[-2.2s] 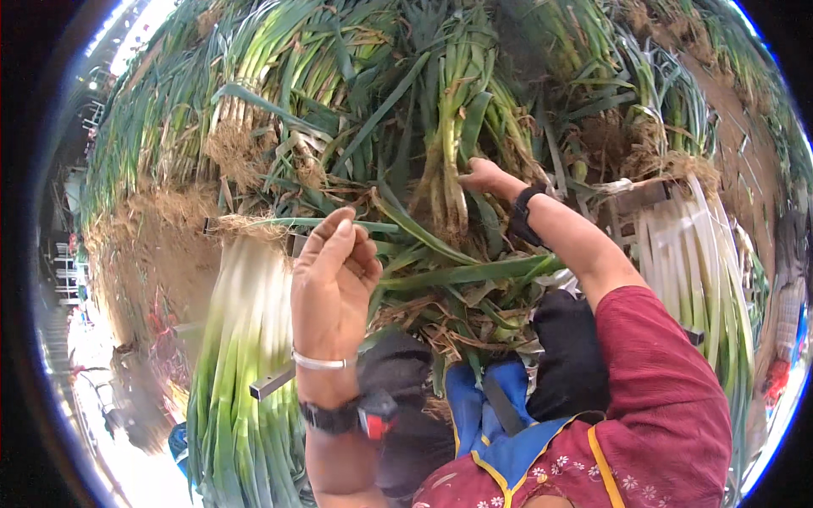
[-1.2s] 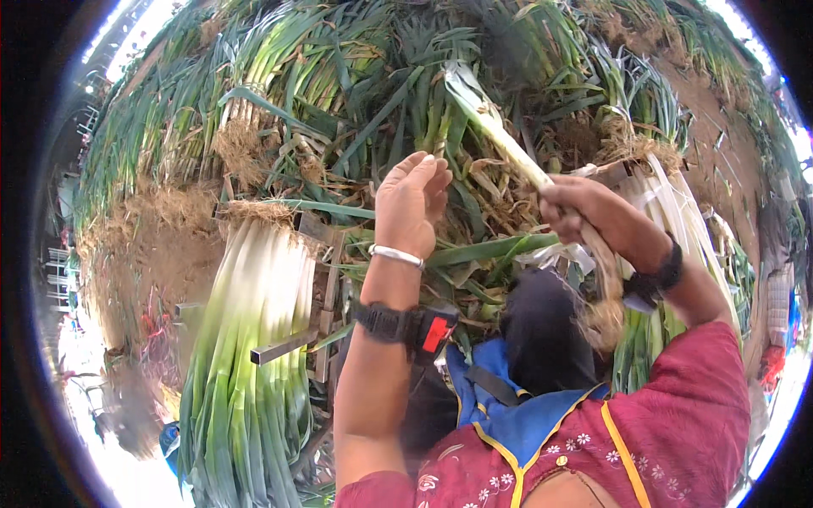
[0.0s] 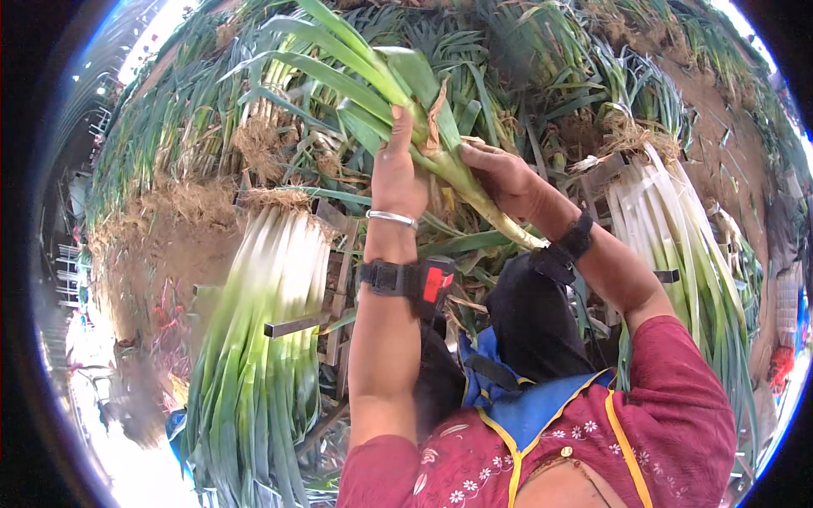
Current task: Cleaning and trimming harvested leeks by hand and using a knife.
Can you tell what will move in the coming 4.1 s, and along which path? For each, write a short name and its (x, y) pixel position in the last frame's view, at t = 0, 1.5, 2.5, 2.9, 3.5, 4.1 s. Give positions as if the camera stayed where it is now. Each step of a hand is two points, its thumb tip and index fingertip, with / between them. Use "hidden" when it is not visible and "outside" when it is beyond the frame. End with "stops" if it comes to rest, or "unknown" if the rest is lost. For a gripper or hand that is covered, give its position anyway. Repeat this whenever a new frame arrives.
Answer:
leek with dry brown leaf: (455, 171) (364, 208) (399, 202) (397, 199) (394, 181) (483, 42)
left hand: (396, 109)/(417, 103) (263, 147)/(282, 140) (322, 134)/(337, 130) (330, 133)/(343, 128) (319, 127)/(320, 120) (419, 140)/(408, 139)
right hand: (463, 147)/(442, 149) (558, 224)/(553, 221) (378, 186)/(375, 163) (389, 181)/(386, 162) (420, 212)/(409, 200) (492, 60)/(492, 54)

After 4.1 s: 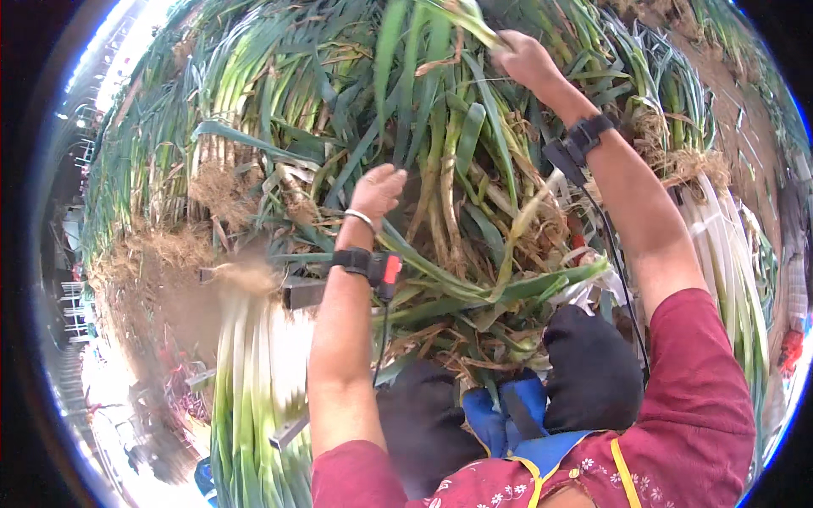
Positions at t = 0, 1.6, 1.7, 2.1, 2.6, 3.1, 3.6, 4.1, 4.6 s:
leek with dry brown leaf: (480, 30) (548, 117) stops
thick unpeeled leek: hidden (495, 139) (490, 139) (439, 145) (406, 151) (414, 153) (421, 156) (421, 154) (469, 117)
left hand: (405, 174)/(391, 168) (448, 171)/(435, 164) (448, 171)/(434, 165) (448, 158)/(421, 145) (405, 176)/(395, 157) (414, 173)/(402, 154) (425, 176)/(410, 155) (421, 179)/(408, 158) (482, 177)/(481, 135)
right hand: (495, 54)/(493, 45) (481, 165)/(477, 166) (475, 166)/(470, 164) (413, 202)/(436, 171) (467, 181)/(468, 183) (483, 186)/(482, 181) (459, 201)/(466, 186) (467, 188)/(462, 181) (548, 197)/(561, 175)

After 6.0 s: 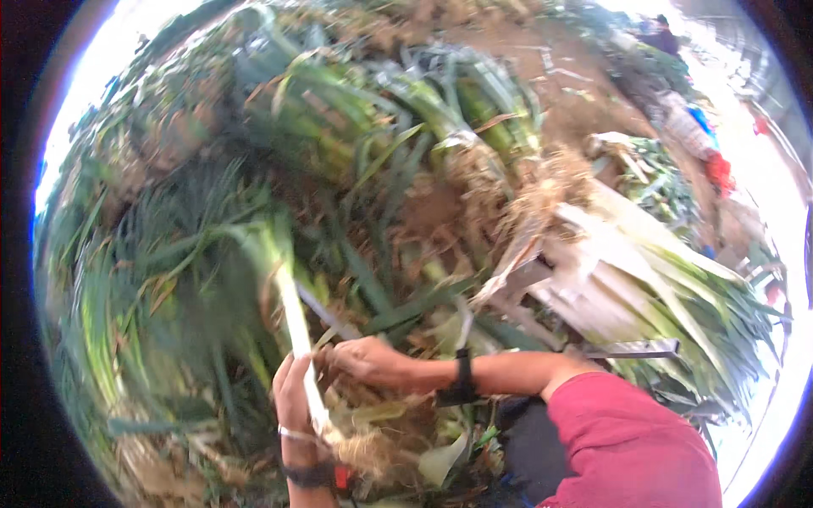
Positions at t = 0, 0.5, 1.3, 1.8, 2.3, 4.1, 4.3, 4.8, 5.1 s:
leek with dry brown leaf: (291, 305) (272, 312) (229, 343) (258, 363) stops
long knife with red handle: (328, 317) (348, 333) (368, 262) (282, 350) (294, 344) (331, 415) (414, 368) (534, 345) (528, 381)
bundle of unpeeled leeks: (328, 121) (328, 121) (328, 121) (328, 121) (330, 146) (371, 310) stops
left hand: (303, 355)/(316, 352) (320, 423)/(310, 375) (272, 387)/(264, 381) (307, 352)/(309, 348) (321, 350)/(318, 347) (355, 416)/(353, 399) (406, 432)/(393, 387) (402, 384)/(394, 369) (416, 375)/(400, 371)
right hand: (332, 363)/(331, 370) (385, 380)/(381, 355) (383, 329)/(386, 306) (324, 375)/(316, 362) (373, 184)/(361, 166) (409, 472)/(382, 432) (474, 444)/(448, 390) (554, 401)/(552, 365) (563, 409)/(550, 388)

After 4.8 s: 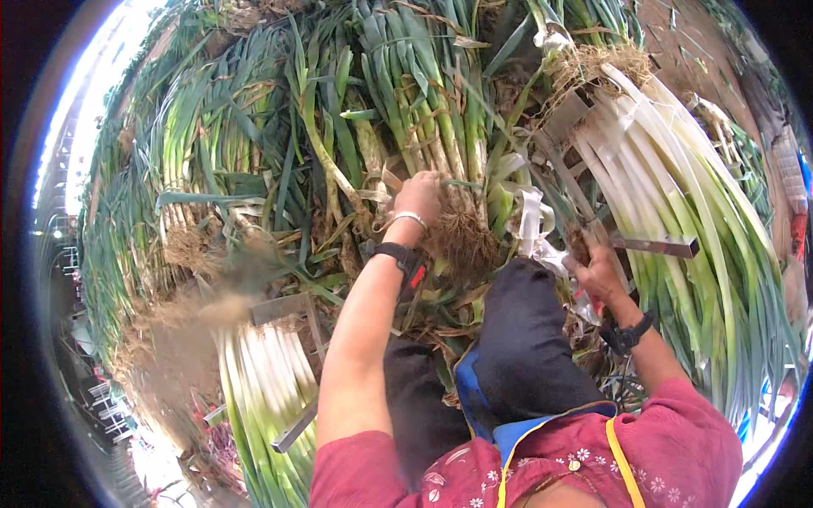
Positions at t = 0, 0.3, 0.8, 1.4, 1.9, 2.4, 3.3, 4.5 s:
long knife with red handle: (565, 197) (551, 239) (554, 252) (552, 258) (555, 260) (575, 238) (500, 147) (538, 177)
green plastic twine: (460, 184) (463, 185) (461, 190) (464, 190) (436, 178) (404, 164) (184, 196) (341, 89)
left hand: (439, 190)/(437, 175) (454, 189)/(442, 181) (459, 198)/(445, 191) (465, 200)/(450, 192) (465, 196)/(446, 193) (420, 158)/(414, 169) (122, 168)/(125, 174) (373, 51)/(360, 47)
right hand: (565, 262)/(576, 229) (572, 282)/(568, 262) (587, 293)/(576, 278) (580, 314)/(580, 281) (581, 309)/(577, 275) (601, 302)/(604, 262) (519, 180)/(516, 149) (542, 212)/(555, 194)

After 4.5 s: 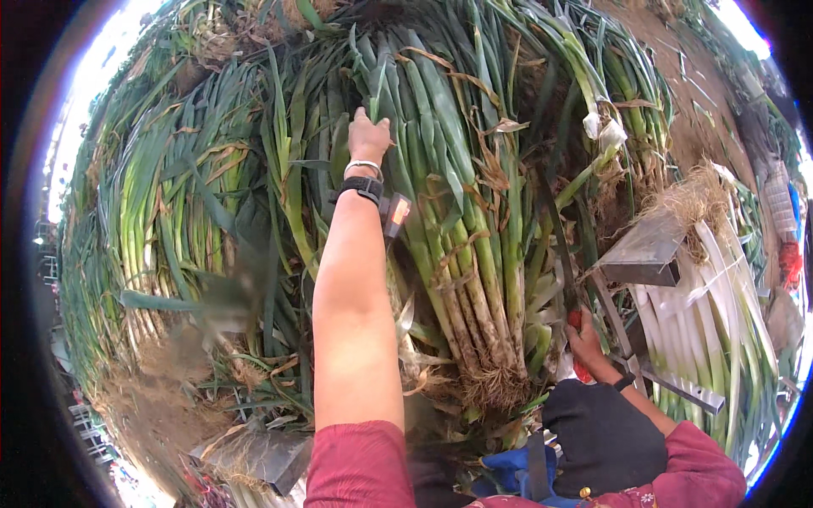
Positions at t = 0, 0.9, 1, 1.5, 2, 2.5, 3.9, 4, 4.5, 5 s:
long knife with red handle: (568, 286) (577, 265) (571, 247) (410, 147) (403, 180) (534, 175) (570, 261) (579, 259) (565, 264) (558, 240)
green plastic twine: (343, 165) (206, 345) (169, 418) (164, 380) (176, 243) (275, 142) (179, 392) (141, 496) outside hidden
left hand: (387, 116)/(369, 107) (229, 323)/(272, 309) (107, 396)/(105, 387) (81, 348)/(94, 332) (177, 234)/(182, 246) (281, 144)/(276, 151) (173, 352)/(214, 344) unknown
right hand: (570, 327)/(584, 305) (577, 320)/(590, 299) (574, 321)/(587, 294) (431, 206)/(425, 167) (434, 236)/(413, 196) (546, 272)/(552, 218) (575, 320)/(591, 288) (581, 322)/(595, 292) (565, 342)/(566, 319) (518, 329)/(511, 307)

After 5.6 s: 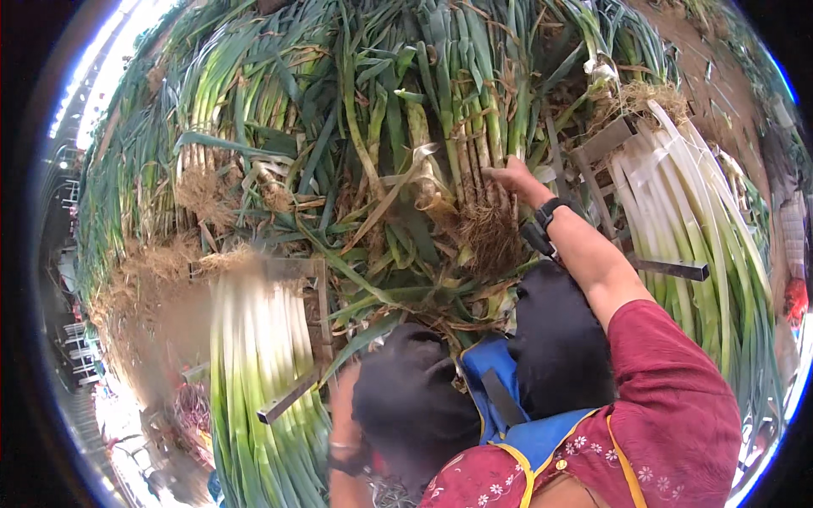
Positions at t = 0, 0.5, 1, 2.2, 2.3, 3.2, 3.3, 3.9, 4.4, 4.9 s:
leek with long roots: (517, 137) (502, 127) (502, 113) (495, 147) (495, 144) (549, 94) (582, 111) (378, 221) (323, 225) (266, 253)
left hand: (369, 380)/(366, 366) (437, 170)/(436, 170) (490, 385)/(494, 387) (556, 456)/(555, 453) (559, 453)/(558, 450) (433, 132)/(428, 122) (423, 112)/(424, 106) (309, 141)/(324, 127) (278, 140)/(266, 137) (214, 176)/(190, 167)
right hand: (484, 168)/(500, 167) (514, 145)/(508, 149) (501, 117)/(497, 122) (504, 124)/(492, 131) (502, 125)/(490, 133) (514, 48)/(514, 60) (525, 41)/(528, 56) (414, 258)/(395, 200) (344, 199)/(343, 197) (475, 324)/(468, 315)

